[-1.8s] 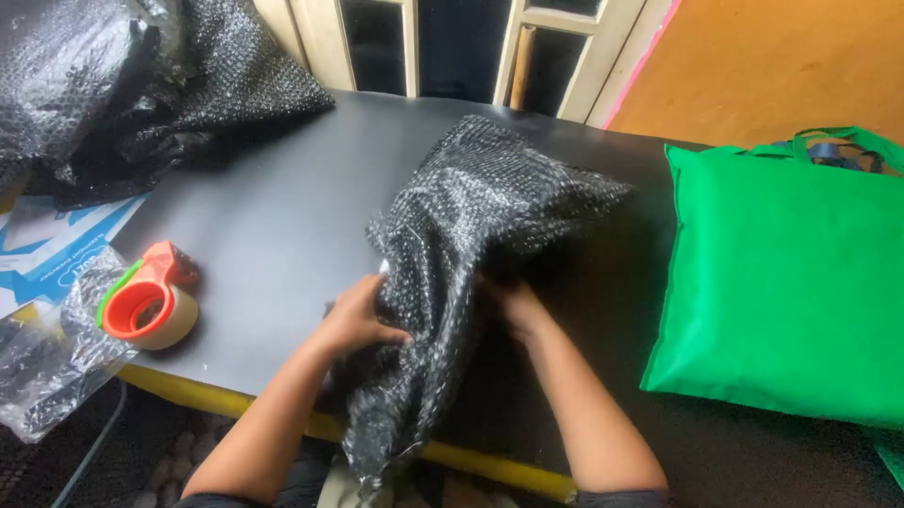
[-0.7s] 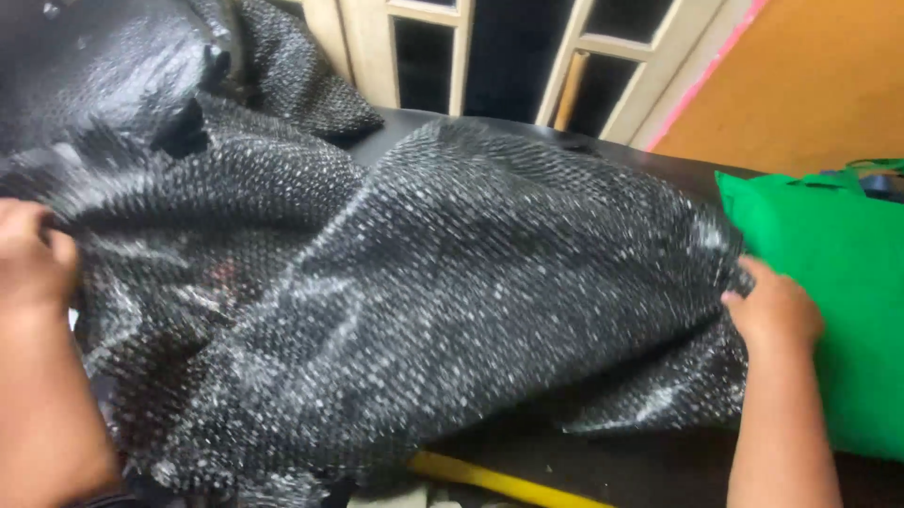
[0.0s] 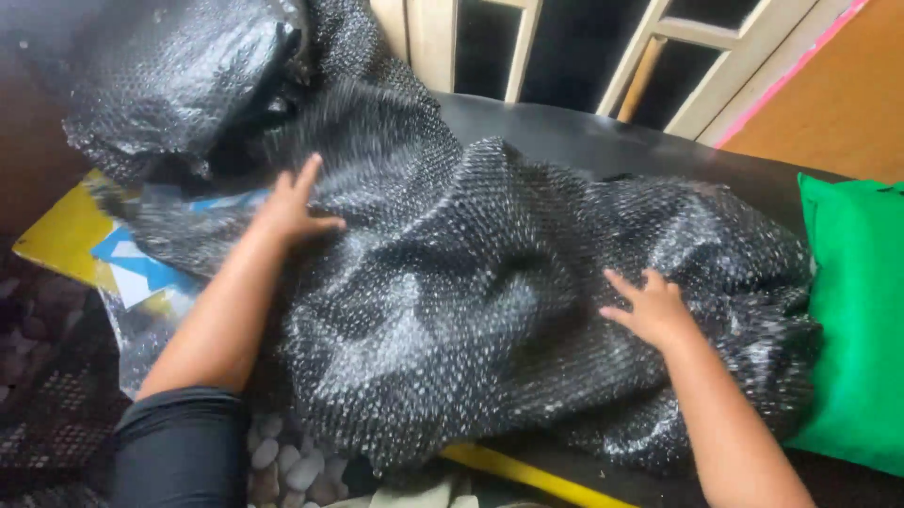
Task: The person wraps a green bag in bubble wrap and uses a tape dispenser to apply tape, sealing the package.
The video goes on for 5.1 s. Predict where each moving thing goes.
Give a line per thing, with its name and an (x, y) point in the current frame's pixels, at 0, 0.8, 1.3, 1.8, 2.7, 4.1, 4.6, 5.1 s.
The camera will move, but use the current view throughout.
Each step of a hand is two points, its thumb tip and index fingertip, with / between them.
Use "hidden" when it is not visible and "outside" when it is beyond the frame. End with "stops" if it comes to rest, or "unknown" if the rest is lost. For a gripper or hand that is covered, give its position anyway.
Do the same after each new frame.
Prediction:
black bubble wrap sheet: (466, 296) (419, 163) (432, 186) (444, 194) (527, 243) (538, 259) stops
filled green tote bag: (862, 317) (862, 317) (862, 317) (862, 317) (862, 317) (862, 317) (897, 374) (646, 235)
right hand: (602, 311)/(612, 275) (603, 231)/(606, 206) (620, 236)/(634, 193) (702, 361)/(726, 349) (739, 400)/(764, 391) (759, 354)/(760, 347) unknown

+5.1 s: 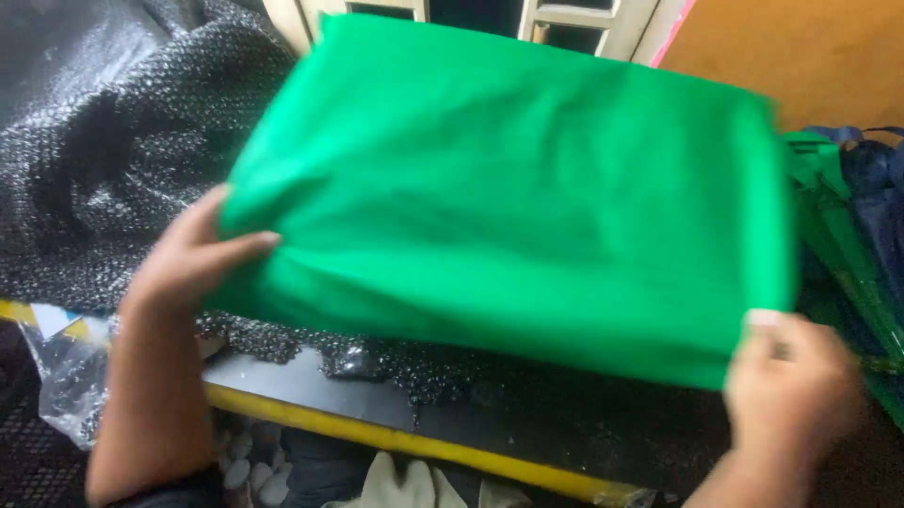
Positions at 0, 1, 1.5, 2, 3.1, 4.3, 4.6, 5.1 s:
black bubble wrap sheet: (184, 198) (730, 253) (348, 249) (230, 261) (284, 272) (397, 286) (402, 300) (400, 274)
filled green tote bag: (516, 205) (449, 220) (612, 259) (568, 254) (562, 273) (592, 264) stops
left hand: (274, 242)/(273, 183) (296, 250)/(269, 189) (436, 266)/(405, 214) (363, 255)/(343, 195) (113, 257)/(111, 263) (426, 397)/(433, 338) (309, 396)/(298, 336) (347, 198)/(371, 206)
right hand: (768, 326)/(764, 325) outside (847, 277)/(836, 281) (791, 322)/(790, 320) (768, 337)/(770, 336) (448, 328)/(460, 308) (453, 369)/(457, 312) (457, 378)/(459, 323)

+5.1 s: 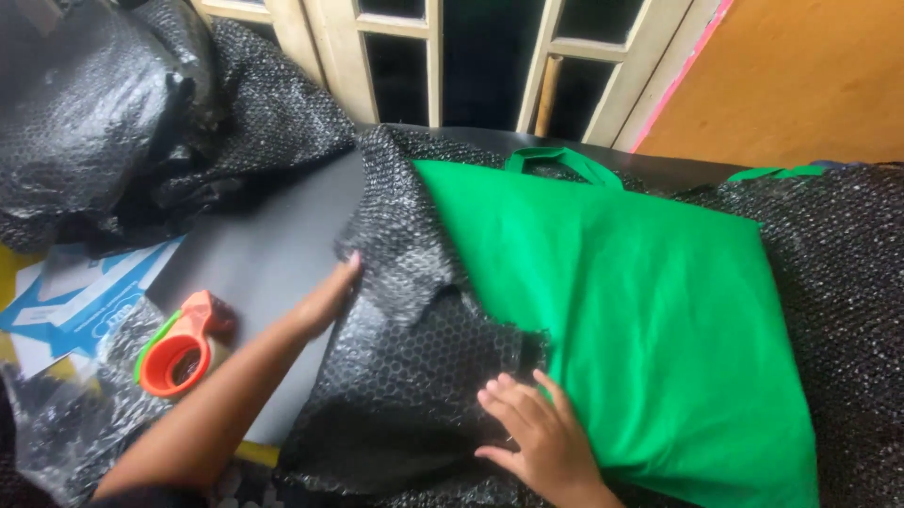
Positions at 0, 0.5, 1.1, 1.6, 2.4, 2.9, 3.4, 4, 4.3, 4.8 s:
black bubble wrap sheet: (417, 346) (472, 292) (475, 275) (504, 318) (643, 453) (606, 372) (588, 376) (587, 361) (590, 342) (558, 291)
left hand: (355, 253)/(379, 257) (540, 169)/(528, 151) (502, 417)/(554, 332) (506, 386)/(523, 306) (551, 407)/(581, 334) (581, 424)/(580, 361) (542, 360)/(558, 311) (527, 369)/(540, 326) (530, 370)/(542, 330) (535, 365)/(549, 323)
right hand: (476, 454)/(479, 396) (478, 445)/(485, 398) (497, 433)/(491, 396) outside outside (590, 356)/(568, 343) (588, 409)/(574, 394) outside (774, 300)/(794, 265) (705, 130)/(707, 137)

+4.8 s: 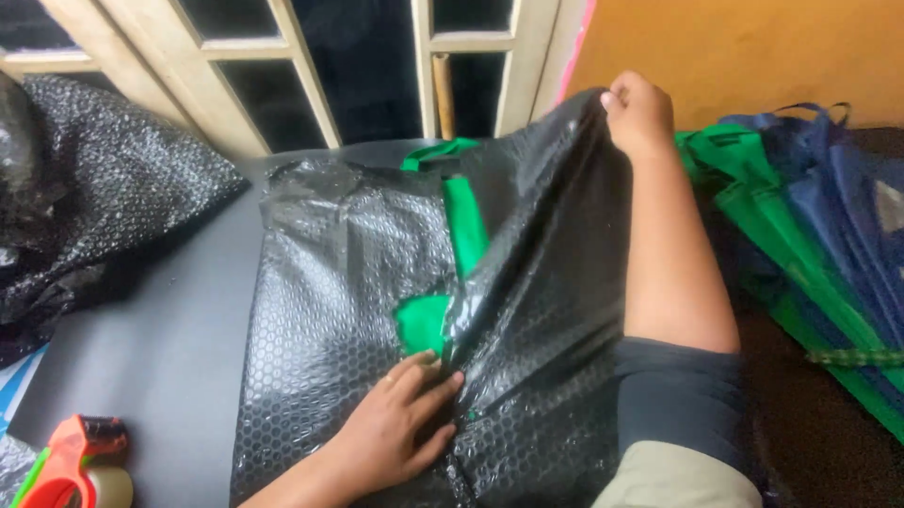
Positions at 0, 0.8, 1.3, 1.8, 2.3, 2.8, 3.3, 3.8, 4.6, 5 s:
black bubble wrap sheet: (466, 332) (493, 382) (492, 417) (481, 388) (484, 402) (474, 353) (456, 313) (471, 359) (478, 426) (470, 479)
left hand: (454, 426)/(460, 374) (456, 429)/(462, 378) (402, 394)/(385, 307) (411, 377)/(412, 316) (413, 378)/(415, 302) (425, 374)/(421, 303) (430, 374)/(428, 302) (431, 379)/(423, 305) (422, 368)/(420, 307) (419, 368)/(419, 306)
right hand: (602, 105)/(605, 111) (444, 317)/(477, 295) (472, 287)/(492, 295) (396, 333)/(415, 316) (402, 341)/(424, 317) (648, 125)/(665, 132) (602, 142)/(615, 140) (449, 358)/(451, 301) outside/(393, 475) outside

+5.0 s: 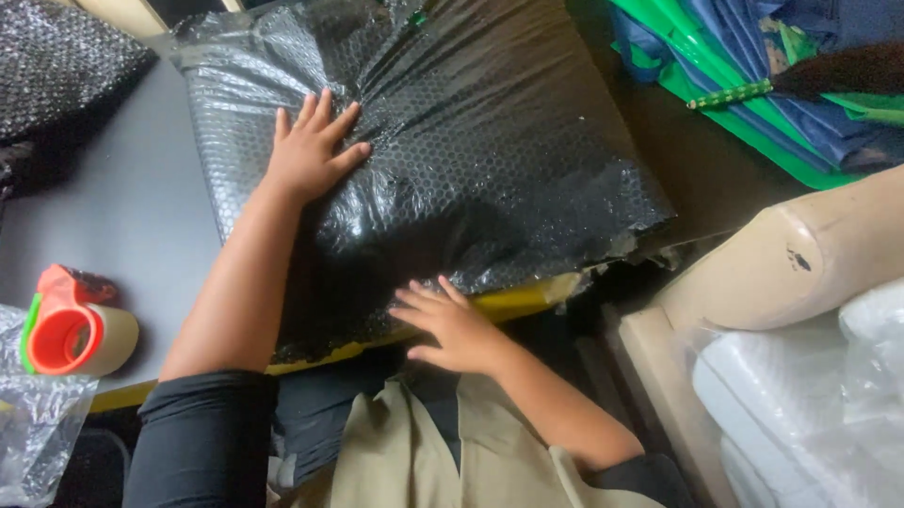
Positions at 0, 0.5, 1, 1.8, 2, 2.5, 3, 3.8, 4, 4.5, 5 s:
orange tape dispenser: (76, 327) (76, 327) (76, 327) (188, 172) (365, 100) (409, 139) (413, 133) (421, 140) (428, 152) (427, 165) (427, 175)
left hand: (368, 145)/(357, 104) (370, 149)/(357, 107) (97, 245)/outside (234, 235)/(168, 174) (352, 156)/(333, 92) (416, 198)/(384, 120) (415, 185)/(408, 168) (425, 221)/(416, 195) (423, 225)/(412, 201) (426, 225)/(417, 210) (427, 227)/(414, 220)
right hand: (409, 350)/(388, 308) (384, 194)/(377, 150) (383, 188)/(379, 143) (388, 195)/(384, 153) (386, 192)/(390, 188) (437, 114)/(452, 89) (435, 95)/(439, 97) (435, 150)/(459, 164) (471, 117)/(498, 132) (506, 19)/(527, 28) (467, 90)/(488, 94)

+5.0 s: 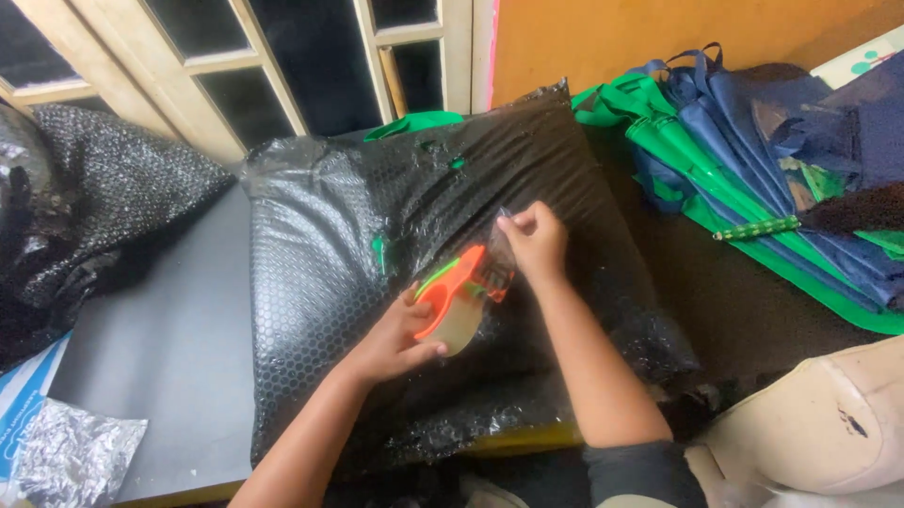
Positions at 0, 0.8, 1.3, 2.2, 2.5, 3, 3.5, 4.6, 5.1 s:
orange tape dispenser: (458, 298) (454, 306) (451, 305) (445, 313) (447, 300) (450, 310) stops
left hand: (454, 356)/(442, 345) (450, 360)/(435, 349) (429, 342)/(431, 354) (433, 365)/(430, 359) (431, 351)/(442, 352) (441, 370)/(438, 361) (447, 378)/(446, 357) (438, 371)/(435, 354) (435, 360)/(432, 351)
right hand: (499, 221)/(518, 224) (518, 203)/(544, 211) (509, 241)/(522, 256) (535, 238)/(567, 259) (395, 402)/(446, 431) (506, 211)/(539, 225) (498, 206)/(522, 213) (504, 213)/(532, 221) (478, 259)/(500, 273)

